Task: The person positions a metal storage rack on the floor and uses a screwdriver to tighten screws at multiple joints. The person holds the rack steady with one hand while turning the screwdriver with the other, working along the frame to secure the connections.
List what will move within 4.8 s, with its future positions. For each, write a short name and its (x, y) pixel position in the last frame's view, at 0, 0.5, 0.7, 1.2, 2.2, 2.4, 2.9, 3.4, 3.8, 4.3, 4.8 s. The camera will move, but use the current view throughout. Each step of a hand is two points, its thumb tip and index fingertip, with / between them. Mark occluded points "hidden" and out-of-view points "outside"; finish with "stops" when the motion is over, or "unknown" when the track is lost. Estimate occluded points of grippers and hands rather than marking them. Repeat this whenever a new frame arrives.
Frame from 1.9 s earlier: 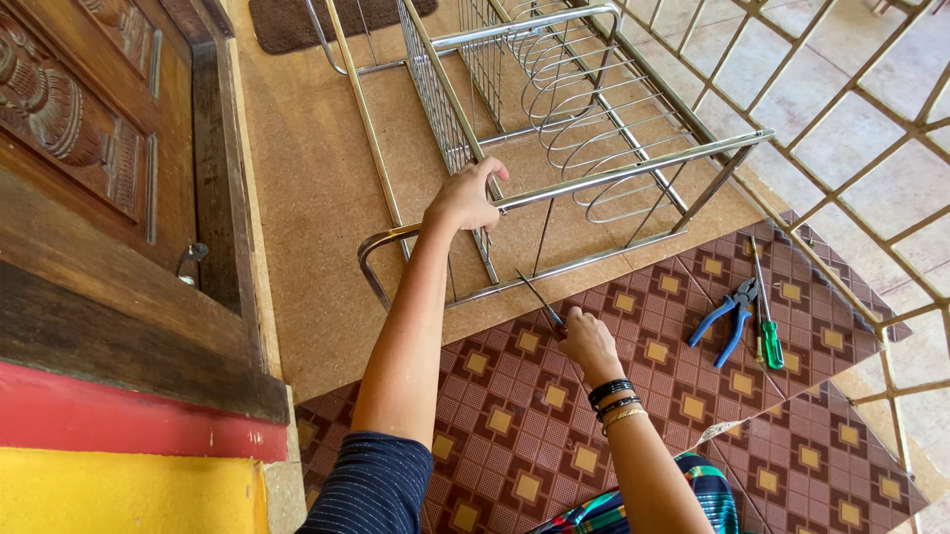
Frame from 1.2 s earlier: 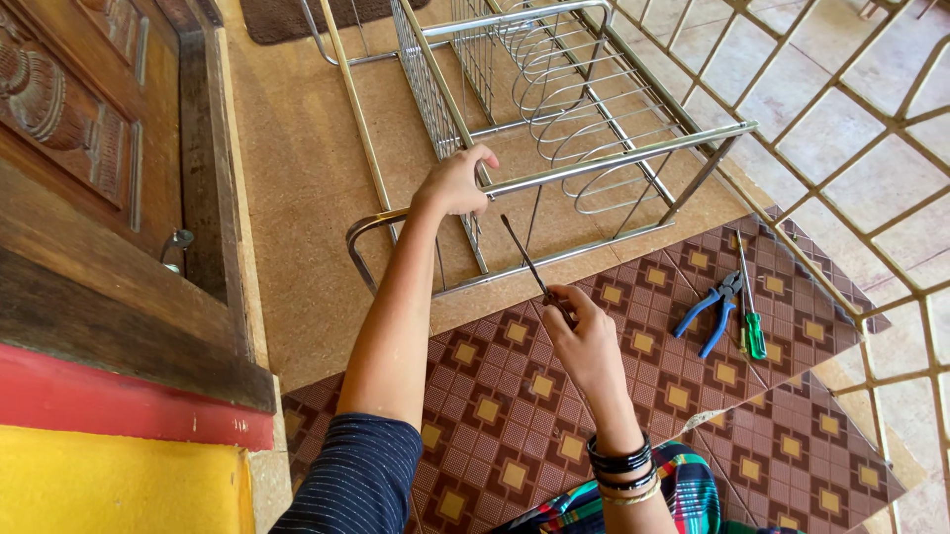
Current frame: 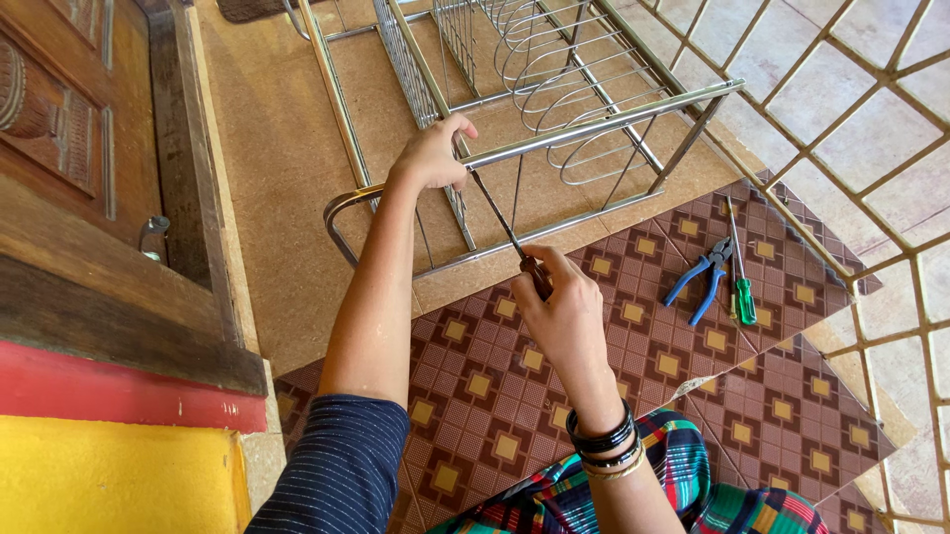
right hand: (526, 273)/(530, 251) (526, 273)/(529, 254) (525, 271)/(528, 252) (533, 256)/(529, 261) (530, 251)/(532, 258) (523, 257)/(529, 258) (523, 259)/(531, 259) (523, 268)/(518, 261) (523, 265)/(514, 258) (510, 275)/(518, 259) (514, 266)/(526, 253)

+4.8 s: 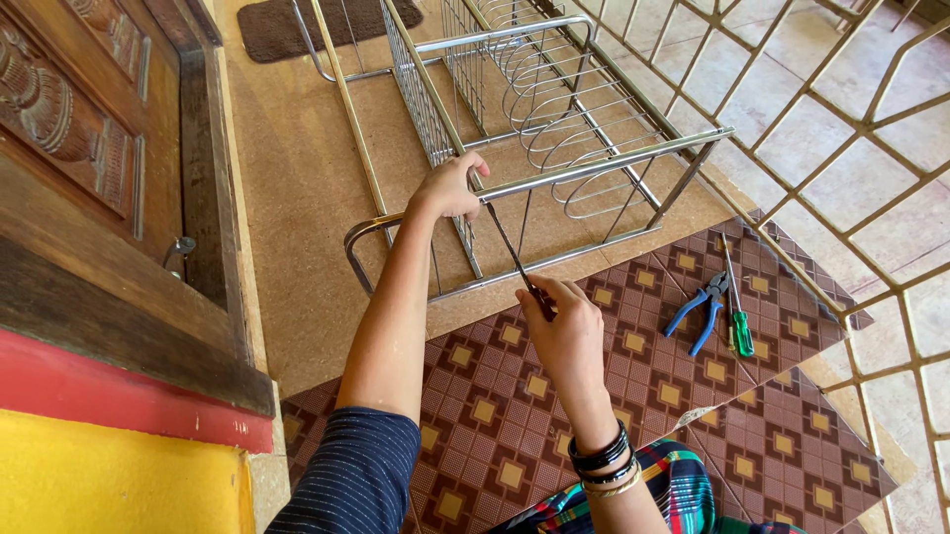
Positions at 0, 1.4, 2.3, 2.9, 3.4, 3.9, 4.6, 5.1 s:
dark brown-handled screwdriver: (521, 268) (520, 266) (539, 279) (503, 291) (503, 291) (503, 291) (516, 310) (526, 274)
right hand: (522, 289)/(534, 277) (532, 298)/(536, 285) (552, 313)/(555, 298) (508, 270)/(514, 271) (484, 199)/(485, 219) (482, 212)/(495, 218) (528, 339)/(541, 325) (538, 304)/(554, 288)

